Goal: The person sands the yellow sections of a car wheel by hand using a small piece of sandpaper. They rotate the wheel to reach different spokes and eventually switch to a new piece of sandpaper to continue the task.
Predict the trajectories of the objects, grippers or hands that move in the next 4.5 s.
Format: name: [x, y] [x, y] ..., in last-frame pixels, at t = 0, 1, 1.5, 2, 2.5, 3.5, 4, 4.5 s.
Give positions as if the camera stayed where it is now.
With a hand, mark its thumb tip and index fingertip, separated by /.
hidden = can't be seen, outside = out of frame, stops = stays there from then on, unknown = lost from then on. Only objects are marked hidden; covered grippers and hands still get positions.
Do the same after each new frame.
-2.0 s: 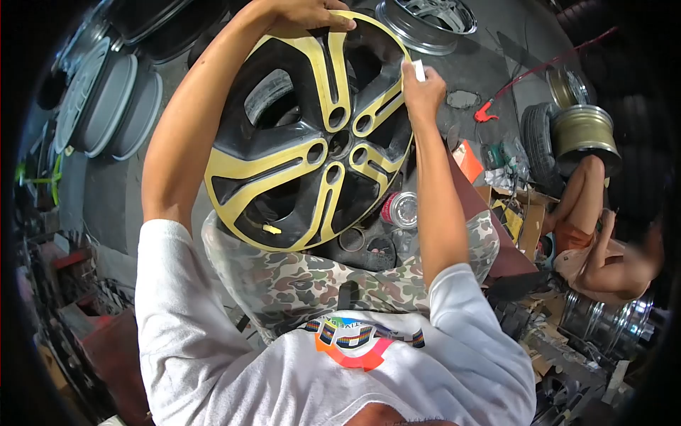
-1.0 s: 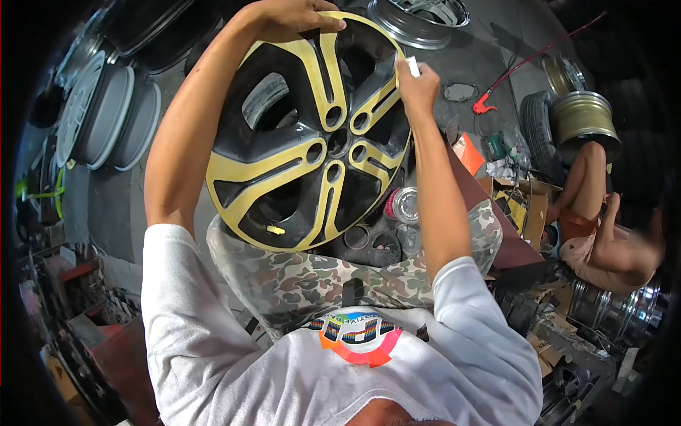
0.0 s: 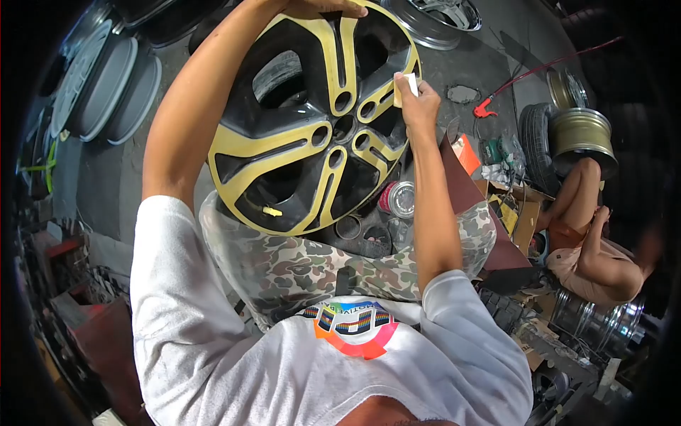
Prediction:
black and yellow car wheel: [329, 121] [330, 122] [327, 121] [338, 137] [340, 127] [336, 130] [327, 126] [328, 127]
small folded piece of sandpaper: [410, 86] [389, 103] [398, 143] [408, 135] [395, 126] [412, 159] [418, 82] [414, 80]
left hand: [366, 15]/[355, 18] [365, 15]/[356, 19] outside [220, 193]/[222, 201] [270, 206]/[271, 205] [333, 8]/[310, 3] [346, 14]/[335, 17] [344, 16]/[334, 17]
right hand: [399, 73]/[401, 82] [378, 90]/[382, 100] [388, 132]/[387, 139] [399, 128]/[402, 128] [389, 125]/[397, 120] [398, 149]/[398, 153] [403, 77]/[401, 82] [395, 82]/[399, 90]

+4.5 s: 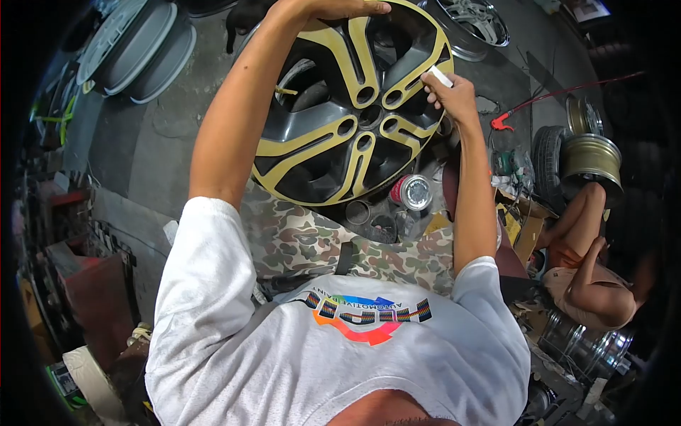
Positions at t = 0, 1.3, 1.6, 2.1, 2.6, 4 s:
small folded piece of sandpaper: [441, 78] [442, 81] [443, 79] [433, 90] [433, 89] [453, 68]
right hand: [423, 76]/[425, 84] [420, 79]/[424, 86] [421, 78]/[426, 85] [413, 85]/[417, 94] [418, 81]/[422, 90] [443, 60]/[441, 66]

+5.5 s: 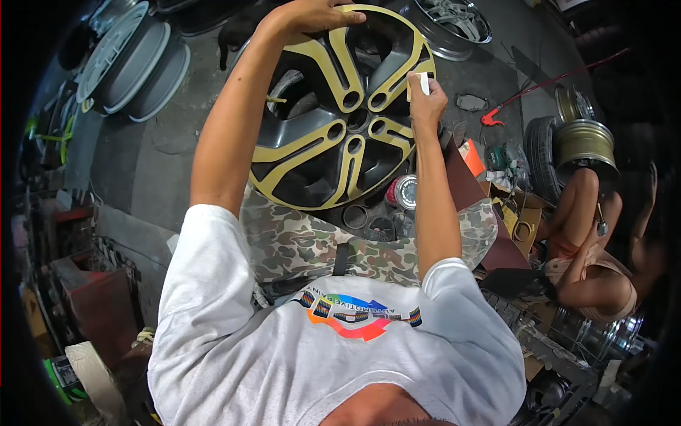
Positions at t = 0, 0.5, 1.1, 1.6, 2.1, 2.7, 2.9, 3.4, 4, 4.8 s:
small folded piece of sandpaper: [422, 84] [436, 69] [436, 64] [431, 70] [432, 71] [421, 84] [423, 83] [406, 101] [437, 96] [409, 151]
right hand: [412, 72]/[415, 82] [424, 60]/[424, 66] [425, 58]/[426, 64] [421, 60]/[422, 66] [418, 63]/[420, 71] [407, 74]/[412, 85] [409, 74]/[412, 85] [395, 90]/[399, 101] [421, 91]/[427, 92] [396, 147]/[400, 146]

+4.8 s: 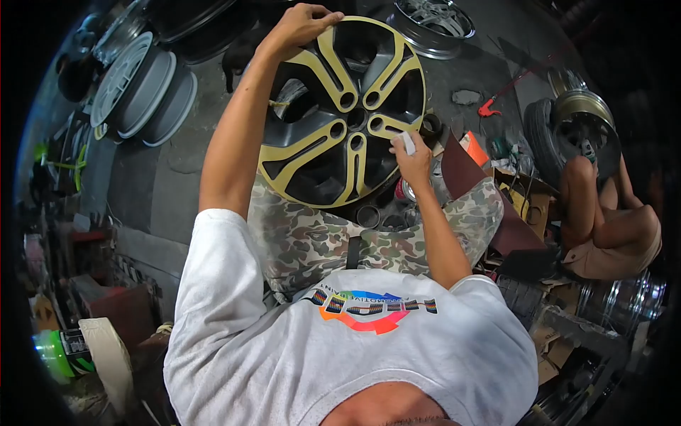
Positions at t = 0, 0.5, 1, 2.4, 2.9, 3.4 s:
small folded piece of sandpaper: [408, 143] [370, 166] [355, 171] [370, 161] [376, 161] [382, 150]
left hand: [339, 20]/[331, 22] [253, 129]/[251, 142] [255, 111]/[252, 129] [353, 168]/[352, 153] [357, 164]/[356, 158] [356, 145]/[352, 143]
right hand: [395, 141]/[399, 139] [367, 164]/[364, 167] [353, 167]/[349, 173] [379, 144]/[360, 154] [376, 157]/[377, 159] [372, 150]/[374, 145]

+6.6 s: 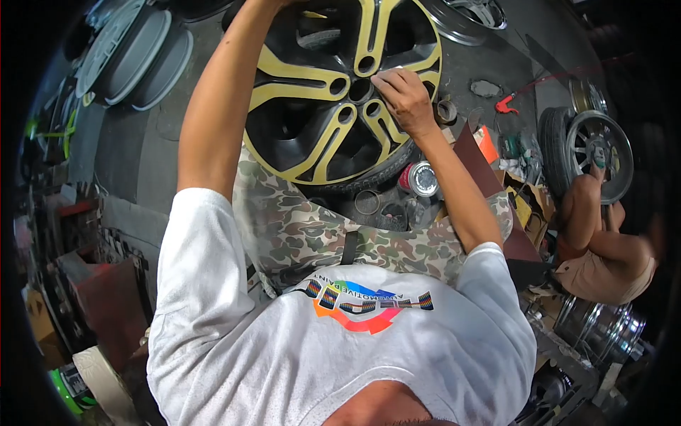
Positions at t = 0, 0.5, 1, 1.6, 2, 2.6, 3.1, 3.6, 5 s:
small folded piece of sandpaper: [379, 80] [441, 85] [437, 64] [436, 62] [435, 58] [436, 58] [442, 70] [418, 70] [406, 75]
right hand: [389, 88]/[382, 78] [437, 79]/[439, 80] [433, 64]/[437, 59] [429, 63]/[432, 53] [431, 61]/[432, 51] [429, 63]/[431, 53] [433, 72]/[433, 61] [418, 77]/[414, 62] [399, 80]/[401, 68]

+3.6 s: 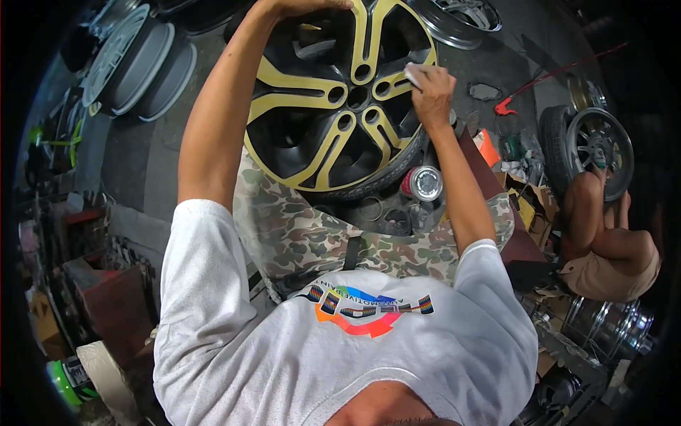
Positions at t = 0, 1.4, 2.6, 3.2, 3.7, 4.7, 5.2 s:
small folded piece of sandpaper: [413, 76] [402, 82] [397, 86] [398, 84] [423, 72] [424, 75] [425, 68]
right hand: [414, 83]/[409, 68] [395, 87]/[396, 75] [396, 86]/[396, 75] [396, 86]/[398, 75] [413, 78]/[414, 69] [413, 77]/[416, 70] [422, 71]/[424, 63]

